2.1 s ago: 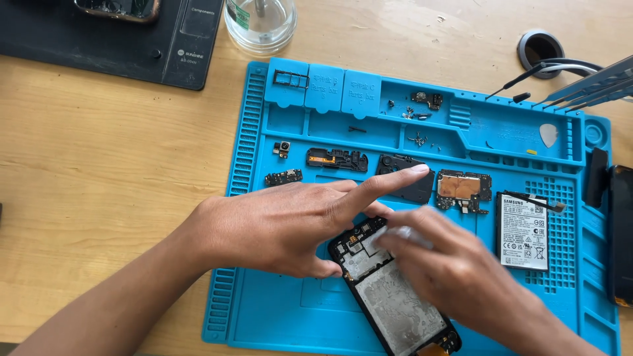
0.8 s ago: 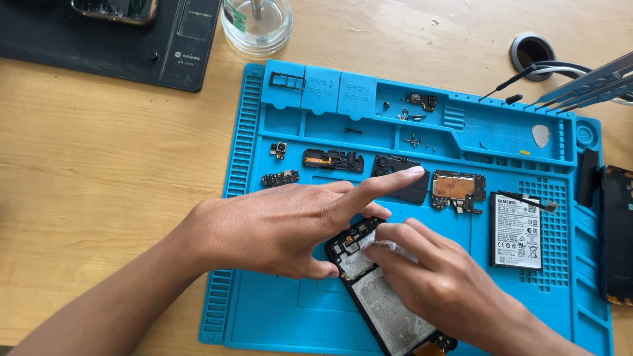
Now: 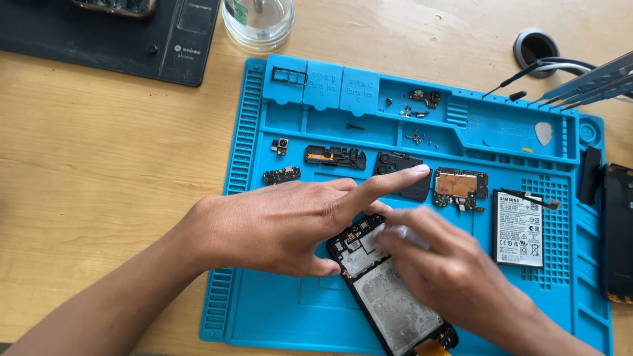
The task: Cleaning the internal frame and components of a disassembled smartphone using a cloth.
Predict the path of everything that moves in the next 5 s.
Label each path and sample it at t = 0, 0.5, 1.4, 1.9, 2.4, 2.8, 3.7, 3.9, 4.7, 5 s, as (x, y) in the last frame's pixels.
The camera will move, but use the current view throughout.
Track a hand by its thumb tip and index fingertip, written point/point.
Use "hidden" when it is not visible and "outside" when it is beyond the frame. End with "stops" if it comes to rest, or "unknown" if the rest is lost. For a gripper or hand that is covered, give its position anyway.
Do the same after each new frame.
white cleaning cloth: (398, 234) (408, 232) (383, 262) (392, 257) (405, 253) (383, 268) (404, 255) (387, 263) (377, 262) (362, 257)
left hand: (338, 280)/(413, 169) (338, 283)/(412, 173) (355, 273)/(417, 171) (344, 273)/(416, 169) (340, 274)/(415, 171) (342, 271)/(416, 173) (338, 272)/(416, 172) (343, 273)/(416, 174) (348, 279)/(417, 172) (350, 277)/(418, 172)
right hand: (385, 246)/(377, 240) (396, 246)/(379, 238) (366, 284)/(354, 265) (376, 276)/(360, 262) (386, 271)/(369, 265) (370, 298)/(354, 277) (382, 280)/(359, 260) (373, 286)/(351, 272) (372, 292)/(347, 271) (367, 299)/(346, 262)

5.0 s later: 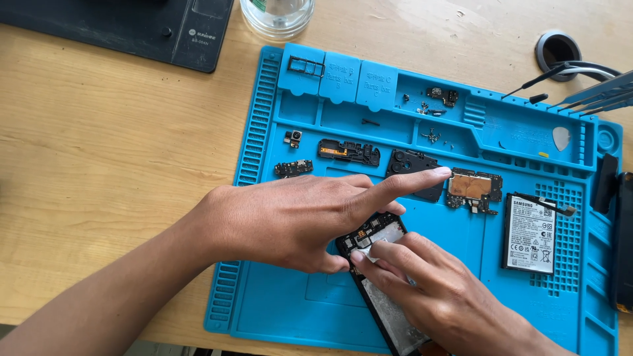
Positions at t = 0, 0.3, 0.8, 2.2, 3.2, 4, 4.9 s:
white cleaning cloth: (372, 255) (389, 258) (426, 239) (428, 224) (421, 252) (470, 268) (462, 255)
left hand: (361, 275)/(440, 171) (364, 275)/(440, 171) (350, 277)/(438, 171) (427, 253)/(422, 218) (423, 203)/(396, 233) (419, 235)/(460, 256) (425, 257)/(456, 242)
right hand: (374, 298)/(355, 259) (389, 286)/(358, 267) (422, 264)/(396, 255) (430, 234)/(428, 216) (489, 275)/(474, 218) (463, 261)/(464, 265) (450, 240)/(461, 228)

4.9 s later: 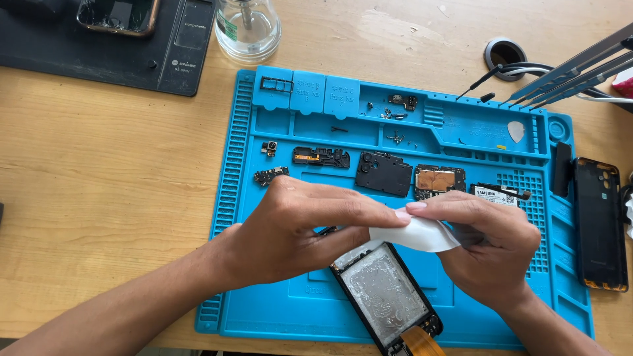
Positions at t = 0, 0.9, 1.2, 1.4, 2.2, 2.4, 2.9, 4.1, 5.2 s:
white cleaning cloth: (415, 234) (410, 225) (411, 195) (376, 203) (397, 235) (392, 244) (382, 250) (365, 259) (421, 210)
left hand: (379, 236)/(400, 219) (386, 228)/(399, 205) (377, 199)/(391, 179) (385, 216)/(397, 199) (352, 229)/(364, 208) (345, 263)/(375, 205) (320, 274)/(383, 195) (323, 273)/(384, 197) (323, 273)/(388, 192)
right hand: (411, 225)/(418, 213) (416, 225)/(429, 216) (484, 170)/(485, 158) (437, 256)/(454, 178) (392, 243)/(400, 229) (382, 258)/(375, 244) (380, 264)/(357, 251) (369, 280)/(347, 262) (421, 205)/(407, 203)

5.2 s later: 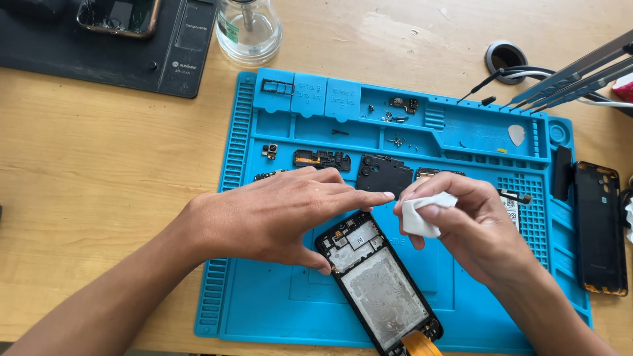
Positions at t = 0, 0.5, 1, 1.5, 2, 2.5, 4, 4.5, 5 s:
white cleaning cloth: (423, 214) (404, 223) (407, 230) (390, 261) (382, 269) (358, 270) (355, 255) (356, 254) (363, 259)
left hand: (324, 276)/(390, 196) (377, 233)/(381, 217) (382, 233)/(393, 234) (331, 292)/(392, 195) (326, 280)/(391, 176) (327, 280)/(392, 176) (328, 277)/(389, 185) stops
right hand: (423, 209)/(409, 207) (399, 224)/(403, 211) (393, 243)/(395, 210) (381, 280)/(362, 258) (377, 285)/(365, 258) (362, 281)/(349, 262) (358, 270)/(345, 255) (359, 268)/(350, 257) (359, 275)/(348, 266)

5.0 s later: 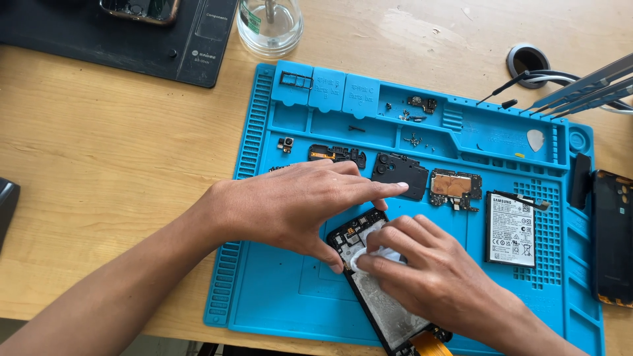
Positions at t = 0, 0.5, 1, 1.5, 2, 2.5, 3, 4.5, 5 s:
white cleaning cloth: (374, 258) (369, 259) (384, 246) (392, 248) (397, 244) (453, 207) (414, 235) (396, 233) (369, 242)
right hand: (368, 274)/(359, 264) (371, 284)/(349, 265) (386, 263)/(368, 251) (380, 266)/(374, 258) (389, 253)/(382, 250) (452, 198)/(434, 208) (406, 244)/(394, 240) (397, 245)/(390, 227) (384, 249)/(375, 243)

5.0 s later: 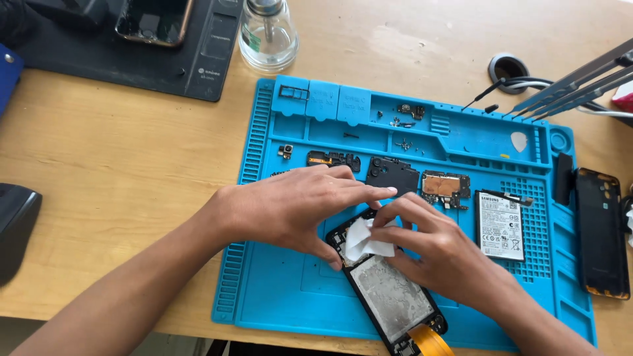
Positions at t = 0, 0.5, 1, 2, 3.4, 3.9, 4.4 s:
white cleaning cloth: (366, 239) (357, 238) (353, 244) (481, 148) (470, 188) (432, 235) (430, 205)
phone motherboard with copper shield: (445, 188) (445, 188) (445, 188) (445, 188) (442, 207) (411, 244) (390, 187)
left hand: (337, 272)/(395, 192) (337, 271)/(399, 188) (336, 272)/(396, 193) (362, 229)/(385, 195) (390, 235)/(411, 167) (409, 258)/(417, 229) (390, 203)/(376, 175)
right hand: (380, 246)/(371, 240) (375, 239)/(371, 231) (367, 244)/(365, 239) (478, 152)/(494, 127) (449, 248)/(443, 190) (451, 258)/(404, 244) (419, 213)/(418, 200)

